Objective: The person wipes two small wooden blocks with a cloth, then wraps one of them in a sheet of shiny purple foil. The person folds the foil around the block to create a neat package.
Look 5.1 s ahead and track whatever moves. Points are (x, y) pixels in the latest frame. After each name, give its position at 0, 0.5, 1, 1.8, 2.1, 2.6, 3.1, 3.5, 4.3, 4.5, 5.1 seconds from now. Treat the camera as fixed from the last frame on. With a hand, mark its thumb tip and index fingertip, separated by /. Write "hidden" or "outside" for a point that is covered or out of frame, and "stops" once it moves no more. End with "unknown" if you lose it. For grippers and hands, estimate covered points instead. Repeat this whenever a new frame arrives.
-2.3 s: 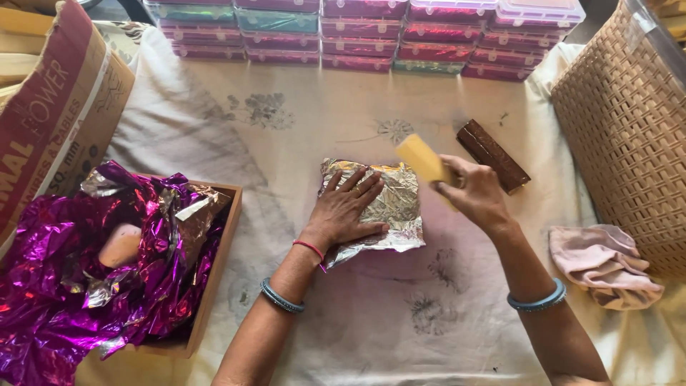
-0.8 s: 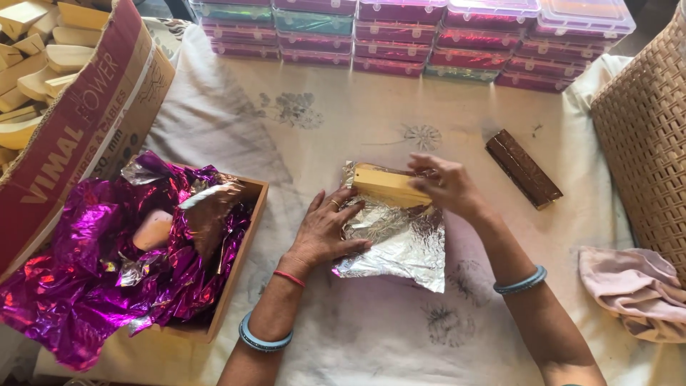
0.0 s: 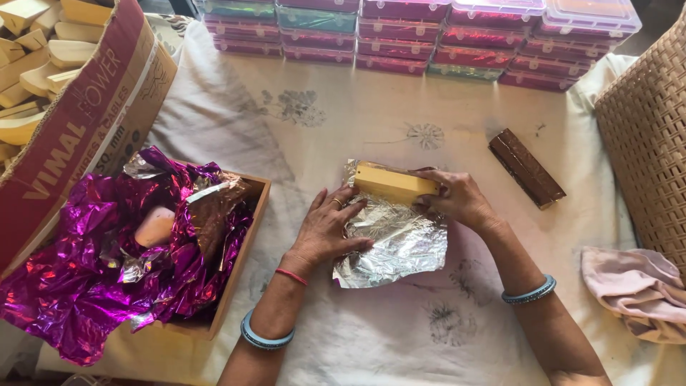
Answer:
small pale wooden block: (394, 186) (394, 189) (394, 193) (393, 193) (392, 194) (392, 194) (389, 194) (385, 198) (398, 200) (393, 200) (389, 198)
purple and silver foil sheet: (392, 227) (383, 219) (385, 218) (382, 212) (381, 214) (382, 214) (378, 216) (377, 215) (388, 215) (390, 213) (392, 210)
left hand: (372, 246)/(363, 201) (370, 247)/(353, 200) (368, 249)/(345, 175) (368, 248)/(353, 177) (368, 249)/(353, 178) (368, 248)/(354, 178) (369, 246)/(355, 178) (356, 225)/(355, 175) (379, 196)/(379, 190) stops
right hand: (420, 202)/(416, 173) (420, 202)/(416, 175) (416, 210)/(415, 181) (418, 174)/(420, 157) (408, 178)/(407, 172) (411, 176)/(411, 158) (412, 184)/(410, 177) (419, 202)/(409, 189) (427, 204)/(424, 195) (435, 204)/(433, 196) (413, 190)/(410, 185)

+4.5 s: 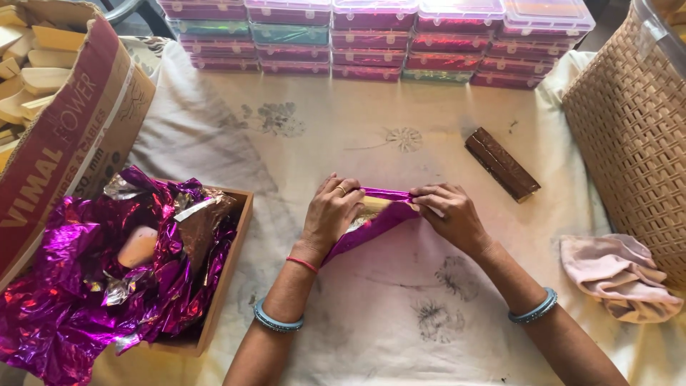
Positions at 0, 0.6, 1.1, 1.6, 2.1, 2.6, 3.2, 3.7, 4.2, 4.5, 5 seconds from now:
small pale wooden block: (376, 204) (372, 202) (369, 201) (374, 202) (381, 207) (373, 210) (367, 219) hidden hidden hidden hidden
purple and silver foil sheet: (374, 217) (376, 213) (375, 214) (375, 217) (379, 231) (376, 235) (372, 233) (379, 225) stops
left hand: (363, 204)/(363, 193) (361, 200)/(361, 191) (355, 202)/(360, 188) (357, 204)/(361, 190) (361, 211)/(362, 196) (409, 302)/(405, 273) (404, 283)/(399, 263) (373, 217)/(375, 193) stops
right hand: (416, 204)/(414, 197) (395, 193)/(392, 188) (398, 196)/(386, 185) (399, 195)/(388, 184) (393, 205)/(394, 191) (393, 214)/(387, 193) (392, 223)/(390, 198) (395, 221)/(392, 191) (420, 212)/(411, 183) (392, 221)/(384, 190) (410, 220)/(398, 191)

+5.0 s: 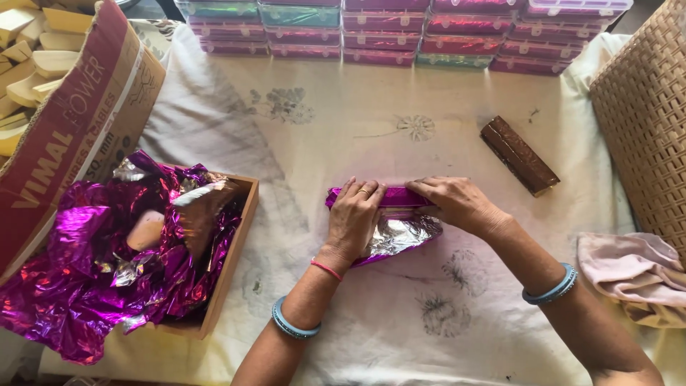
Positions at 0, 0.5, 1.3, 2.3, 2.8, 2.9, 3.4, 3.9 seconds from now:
left hand: (380, 210)/(384, 184) (381, 210)/(384, 183) (382, 210)/(380, 182) (373, 214)/(377, 193) (371, 209)/(365, 188) (371, 211)/(366, 195) (368, 215)/(367, 200) (372, 212)/(361, 193)
right hand: (420, 213)/(408, 183) (427, 203)/(423, 181) (402, 208)/(398, 192) (406, 220)/(396, 189) (403, 209)/(401, 190) (404, 210)/(400, 191) (406, 220)/(400, 190) (407, 215)/(403, 192)

